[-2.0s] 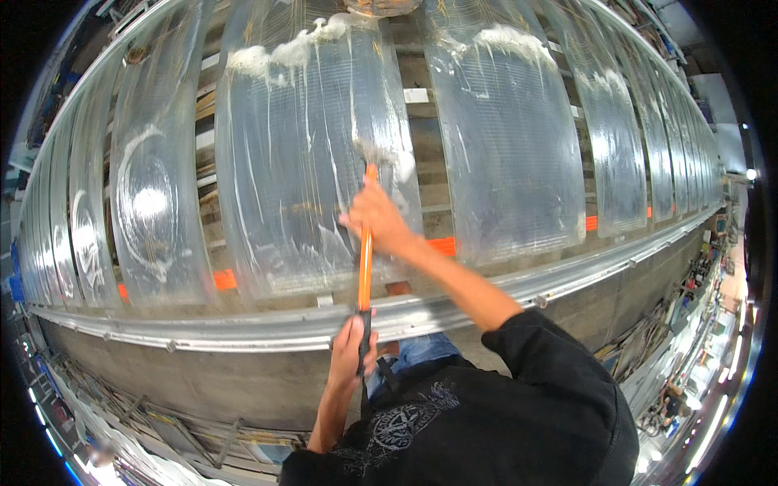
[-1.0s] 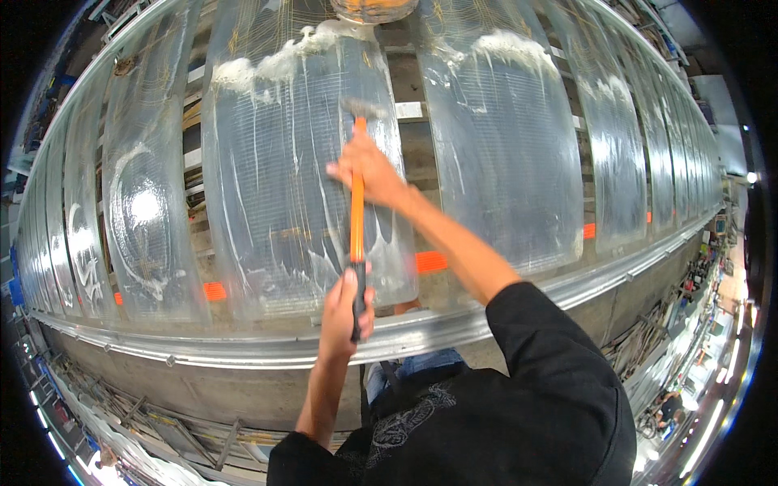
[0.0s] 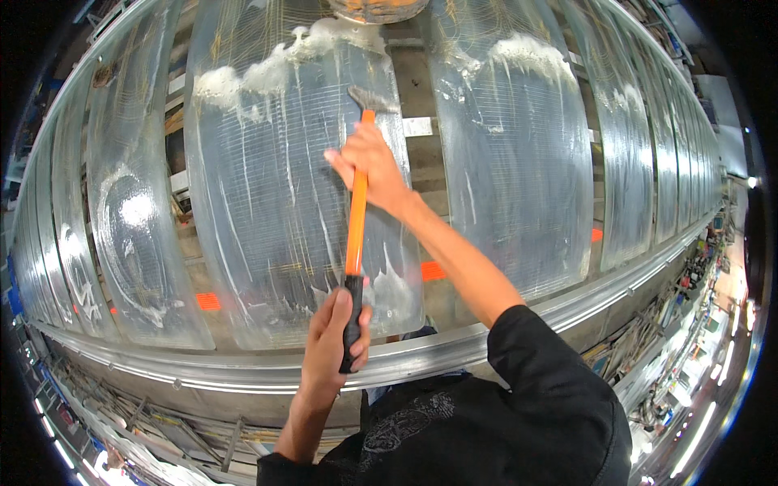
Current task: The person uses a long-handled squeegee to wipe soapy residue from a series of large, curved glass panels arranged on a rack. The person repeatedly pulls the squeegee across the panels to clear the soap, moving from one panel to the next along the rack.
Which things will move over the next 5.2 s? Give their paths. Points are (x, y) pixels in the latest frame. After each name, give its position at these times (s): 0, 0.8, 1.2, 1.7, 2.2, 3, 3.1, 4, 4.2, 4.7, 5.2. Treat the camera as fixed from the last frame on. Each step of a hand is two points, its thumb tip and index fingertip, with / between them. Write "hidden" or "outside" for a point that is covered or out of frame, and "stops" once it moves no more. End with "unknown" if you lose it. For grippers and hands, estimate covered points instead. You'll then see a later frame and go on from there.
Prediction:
long orange-handled squeegee scraper: (357, 219) (327, 217) (273, 396) (350, 383) (294, 265) (282, 250) (277, 262) (270, 226) (304, 326) (322, 325) (295, 337)
left hand: (340, 283)/(364, 276) (315, 276)/(339, 266) (275, 446)/(286, 433) (346, 433)/(357, 422) (289, 321)/(315, 306) (276, 309)/(303, 299) (266, 314)/(294, 303) (257, 280)/(285, 271) (300, 383)/(315, 373) (322, 380)/(337, 368) (295, 396)/(309, 382)
right hand: (325, 149)/(355, 160) (294, 164)/(327, 169) (266, 380)/(270, 378) (334, 367)/(341, 365) (263, 212)/(288, 214) (255, 191)/(274, 192) (252, 205)/(271, 207) (252, 164)/(272, 163) (286, 284)/(298, 284) (295, 278)/(313, 284) (283, 302)/(291, 301)

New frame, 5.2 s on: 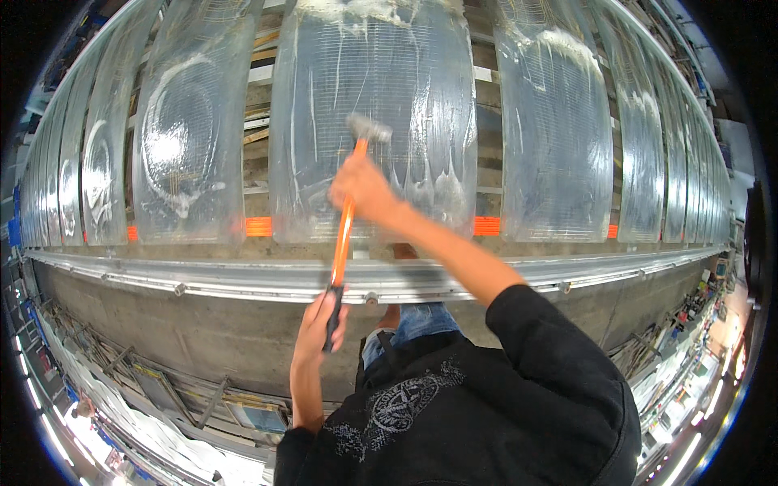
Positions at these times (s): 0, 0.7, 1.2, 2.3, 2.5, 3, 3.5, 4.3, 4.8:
long orange-handled squeegee scraper: (344, 232) (331, 116) (301, 321) (287, 294) (229, 317) (146, 311) (121, 246) (142, 304) (147, 294)
left hand: (330, 296)/(346, 288) (322, 146)/(344, 150) (294, 378)/(307, 370) (285, 363)/(286, 345) (238, 374)/(245, 367) (171, 363)/(174, 345) (123, 301)/(132, 288) (144, 354)/(151, 343) (145, 342)/(152, 331)
right hand: (338, 198)/(346, 198) (315, 74)/(330, 78) (297, 299)/(300, 295) (274, 269)/(286, 271) (219, 282)/(225, 279) (213, 216)/(222, 185) (145, 153)/(149, 128) (148, 296)/(130, 283) (137, 281)/(145, 283)

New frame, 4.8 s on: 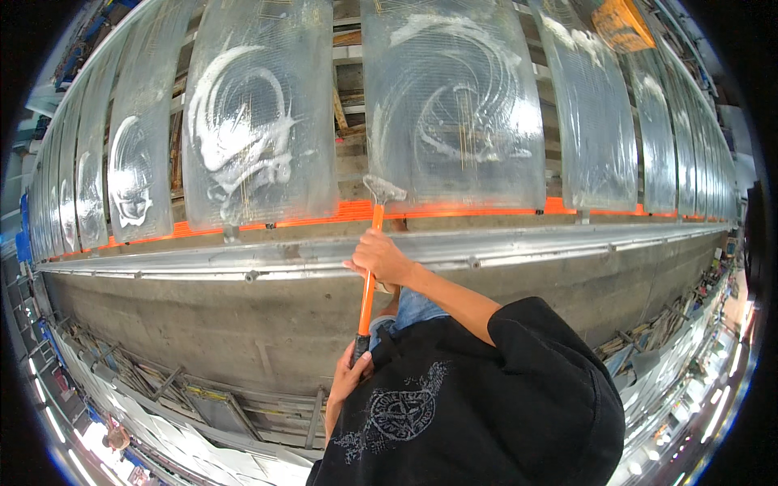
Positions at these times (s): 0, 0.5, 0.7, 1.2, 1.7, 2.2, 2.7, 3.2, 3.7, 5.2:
long orange-handled squeegee scraper: (370, 282) (364, 94) (365, 221) (368, 193) (373, 193) (386, 233) (381, 118) (395, 265) (404, 89) (400, 266)
left hand: (369, 352)/(369, 334) (362, 122)/(368, 128) (360, 286)/(365, 276) (362, 258)/(367, 248) (365, 249)/(371, 245) (379, 299)/(386, 286) (373, 152)/(384, 159) (381, 333)/(387, 320) (399, 111)/(409, 119) (394, 330)/(402, 318)
right hand: (347, 267)/(369, 267) (342, 65)/(364, 69) (344, 188)/(368, 194) (346, 151)/(370, 161) (357, 149)/(377, 157) (367, 193)/(384, 199) (363, 79)/(384, 86) (377, 233)/(396, 241) (387, 56)/(407, 62) (383, 242)/(398, 240)

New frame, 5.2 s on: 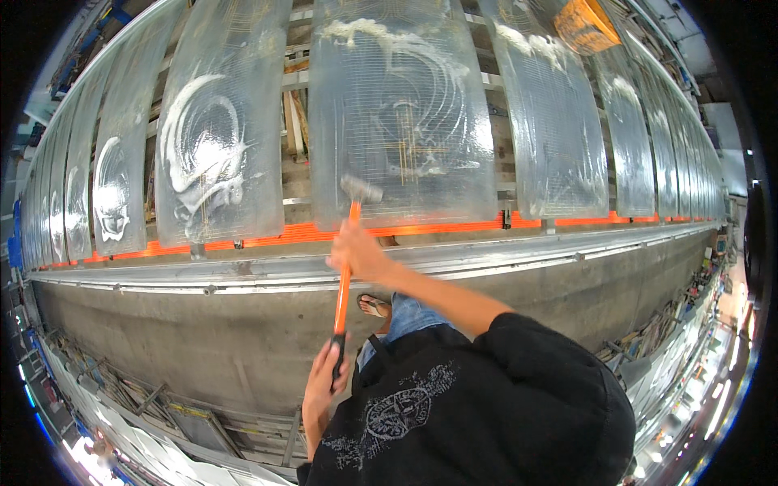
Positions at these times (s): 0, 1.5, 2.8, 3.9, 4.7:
long orange-handled squeegee scraper: (344, 286) (382, 206) (319, 270) (392, 127) (378, 211)
left hand: (336, 347)/(347, 336) (361, 259)/(374, 259) (269, 317)/(279, 317) (391, 156)/(400, 166) (363, 273)/(374, 280)
right hand: (329, 262)/(344, 260) (369, 168)/(386, 176) (320, 259)/(325, 255) (368, 96)/(386, 99) (357, 183)/(375, 189)

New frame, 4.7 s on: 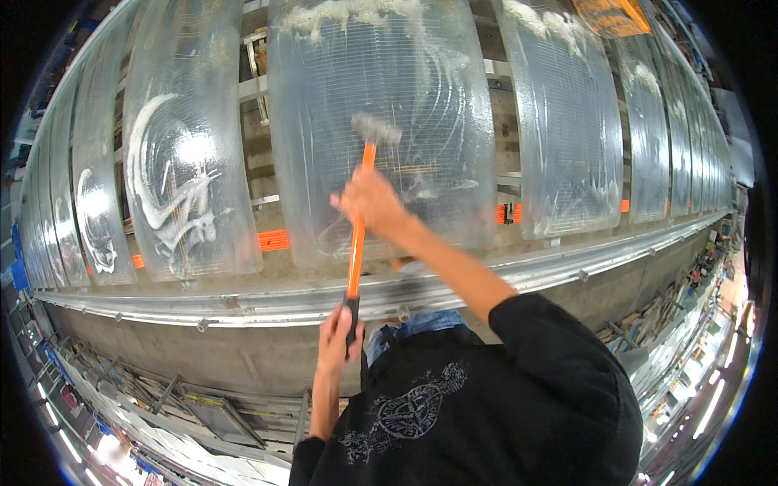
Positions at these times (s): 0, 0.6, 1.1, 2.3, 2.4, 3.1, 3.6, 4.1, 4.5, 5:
long orange-handled squeegee scraper: (359, 237) (360, 273) (379, 220) (408, 137) (411, 117) (414, 307) (406, 82) (430, 312) (451, 188) (450, 208)
left hand: (345, 311)/(359, 311) (345, 340)/(355, 337) (366, 289)/(378, 288) (399, 208)/(410, 220) (403, 174)/(415, 189) (406, 369)/(412, 356) (402, 125)/(415, 129) (420, 367)/(425, 358) (442, 244)/(448, 242) (438, 266)/(444, 278)
right hand: (334, 204)/(355, 209) (347, 235)/(361, 234) (356, 179)/(376, 183) (386, 96)/(404, 103) (387, 74)/(406, 80) (396, 273)/(408, 277) (384, 48)/(396, 50) (416, 270)/(433, 276) (432, 127)/(450, 140) (434, 152)/(453, 161)

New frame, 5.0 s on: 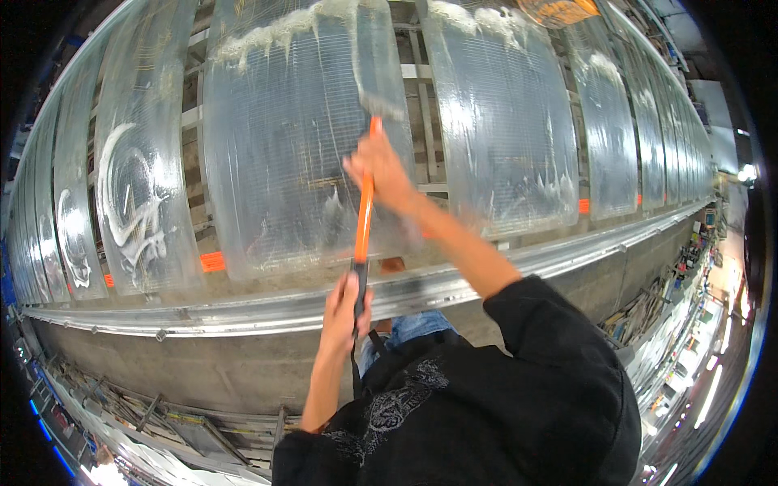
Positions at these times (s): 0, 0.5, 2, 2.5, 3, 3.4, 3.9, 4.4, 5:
long orange-handled squeegee scraper: (363, 219) (351, 267) (297, 101) (253, 338) (298, 139) (264, 302) (290, 193) (271, 305) (295, 208)
left hand: (351, 277)/(362, 289) (346, 331)/(358, 327) (276, 144)/(294, 150) (240, 390)/(249, 382) (276, 192)/(289, 201) (244, 363)/(253, 360) (272, 255)/(287, 253) (250, 366)/(258, 362) (270, 276)/(284, 275)
right hand: (349, 165)/(368, 172) (331, 220)/(345, 225) (287, 67)/(307, 69) (253, 317)/(257, 314) (288, 98)/(310, 102) (259, 274)/(267, 275) (272, 146)/(293, 149) (269, 279)/(276, 280) (288, 155)/(312, 161)

